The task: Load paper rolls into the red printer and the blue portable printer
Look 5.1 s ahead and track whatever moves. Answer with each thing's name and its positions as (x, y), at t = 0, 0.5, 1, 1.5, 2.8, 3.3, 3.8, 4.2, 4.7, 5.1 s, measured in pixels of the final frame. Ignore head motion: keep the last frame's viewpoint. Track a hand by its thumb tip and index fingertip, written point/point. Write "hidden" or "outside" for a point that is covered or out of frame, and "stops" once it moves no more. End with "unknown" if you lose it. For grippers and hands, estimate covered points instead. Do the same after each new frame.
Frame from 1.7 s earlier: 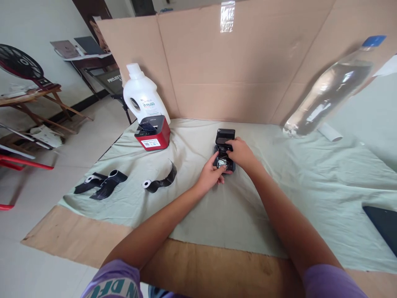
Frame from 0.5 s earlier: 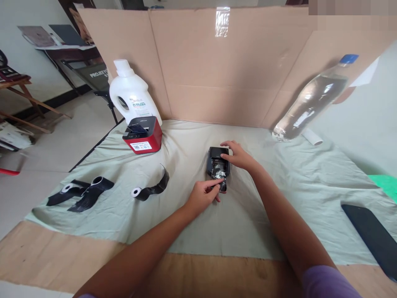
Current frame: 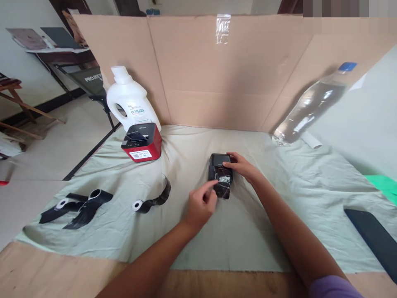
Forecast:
dark blue portable printer: (220, 170) (217, 169) (293, 159) (300, 164) (296, 161) stops
red printer with black lid: (142, 143) (142, 143) (142, 143) (142, 143) (176, 137) (223, 169) stops
black paper roll: (223, 181) (223, 187) hidden hidden (309, 172) stops
right hand: (223, 162)/(224, 154) (226, 163)/(225, 154) (307, 149)/(302, 145) (323, 156)/(315, 152) (173, 154)/(186, 120) unknown

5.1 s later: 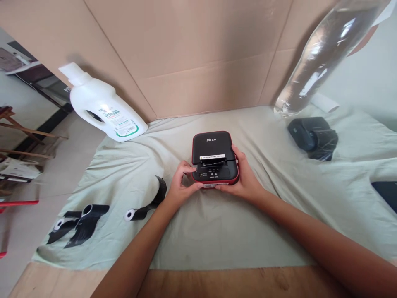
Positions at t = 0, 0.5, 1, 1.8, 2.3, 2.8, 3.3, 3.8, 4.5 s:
red printer with black lid: (214, 160) (212, 157) (213, 162) (216, 164) (214, 155) (215, 154) (218, 150) (213, 158) (213, 156)
black paper roll: (138, 214) (138, 214) (138, 214) (138, 214) (138, 214) (132, 214) (132, 191) (205, 152) (212, 168)
black paper roll: hidden (213, 159) (207, 156) (145, 167) (74, 223) (105, 210) stops
left hand: (202, 185)/(196, 172) (200, 182)/(195, 170) (200, 182)/(195, 170) (200, 184)/(198, 166) (202, 184)/(198, 166) (202, 184)/(199, 165) (201, 182)/(197, 175) (191, 184)/(187, 171) (198, 183)/(210, 175)
right hand: (216, 188)/(233, 144) (232, 173)/(227, 149) (211, 154)/(209, 155) (135, 167)/(136, 165) (81, 225)/(74, 223) (116, 225)/(119, 217) (114, 189)/(127, 183) (203, 139)/(209, 146) (212, 147)/(209, 149)

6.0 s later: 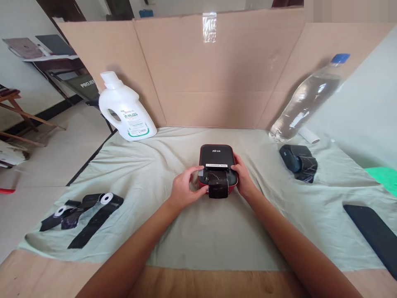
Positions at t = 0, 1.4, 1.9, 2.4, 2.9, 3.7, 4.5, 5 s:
dark blue portable printer: (294, 157) (294, 157) (294, 157) (294, 157) (294, 157) (274, 159) (213, 174) (213, 173)
red printer with black lid: (218, 167) (218, 168) (200, 163) (134, 144) (137, 147) stops
black paper roll: (306, 168) (306, 168) (306, 168) (306, 168) (306, 168) (286, 180) (217, 192) (216, 185)
black paper roll: (218, 184) (219, 182) (198, 177) (127, 152) stops
left hand: (204, 186)/(200, 169) (207, 188)/(204, 170) (187, 184)/(185, 161) (125, 160)/(120, 148) (136, 160)/(133, 141) (221, 239)/(232, 218) (208, 214)/(213, 212) (201, 170)/(204, 162)
right hand: (230, 167)/(228, 152) (235, 169)/(231, 158) (202, 185)/(205, 159) unknown

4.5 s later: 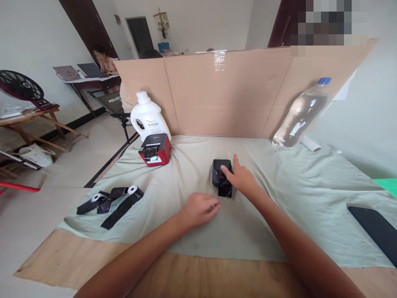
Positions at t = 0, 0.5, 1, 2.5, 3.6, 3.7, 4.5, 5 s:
left hand: (218, 204)/(222, 205) (210, 170)/(213, 163) (211, 170)/(213, 168) (210, 174)/(212, 168) (209, 174)/(212, 164) stops
right hand: (222, 166)/(235, 154) (233, 171)/(230, 163) stops

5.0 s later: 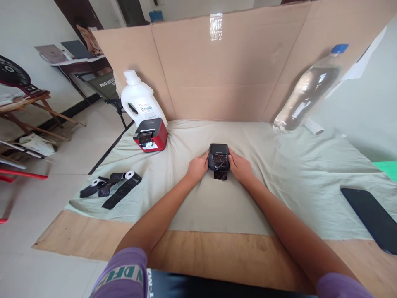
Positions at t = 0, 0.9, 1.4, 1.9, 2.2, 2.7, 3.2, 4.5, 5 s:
dark blue portable printer: (218, 157) (219, 156) (219, 157) (218, 159) (219, 158) (219, 158) (219, 150) stops
black paper roll: (220, 166) (220, 166) (220, 166) (220, 166) (220, 166) (220, 166) (220, 166) (160, 139) (168, 140)
left hand: (206, 160)/(209, 150) (204, 174)/(210, 160) (205, 173)/(210, 158) (204, 159)/(210, 151) (203, 161)/(209, 153) (210, 158)/(210, 150) (213, 159)/(212, 150) unknown
right hand: (230, 156)/(227, 147) (230, 157)/(227, 148) (230, 157)/(227, 149) (230, 157)/(227, 149) (230, 157)/(227, 150) (230, 157)/(227, 149) (226, 145)/(223, 142) (170, 136)/(168, 128) (176, 135)/(173, 127)

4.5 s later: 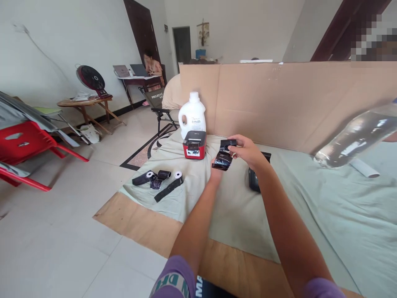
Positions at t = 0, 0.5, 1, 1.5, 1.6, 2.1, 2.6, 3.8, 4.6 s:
black paper roll: (226, 150) (231, 152) (238, 151) (237, 151) (237, 150) (234, 151) (234, 149) (234, 150) (244, 140)
right hand: (229, 149)/(227, 142) (234, 149)/(230, 142) (238, 147)/(233, 140) (238, 144)/(233, 144) (238, 143)/(232, 145) (238, 143)/(230, 151) (231, 154)/(228, 147) (236, 148)/(232, 142) (244, 142)/(244, 135)

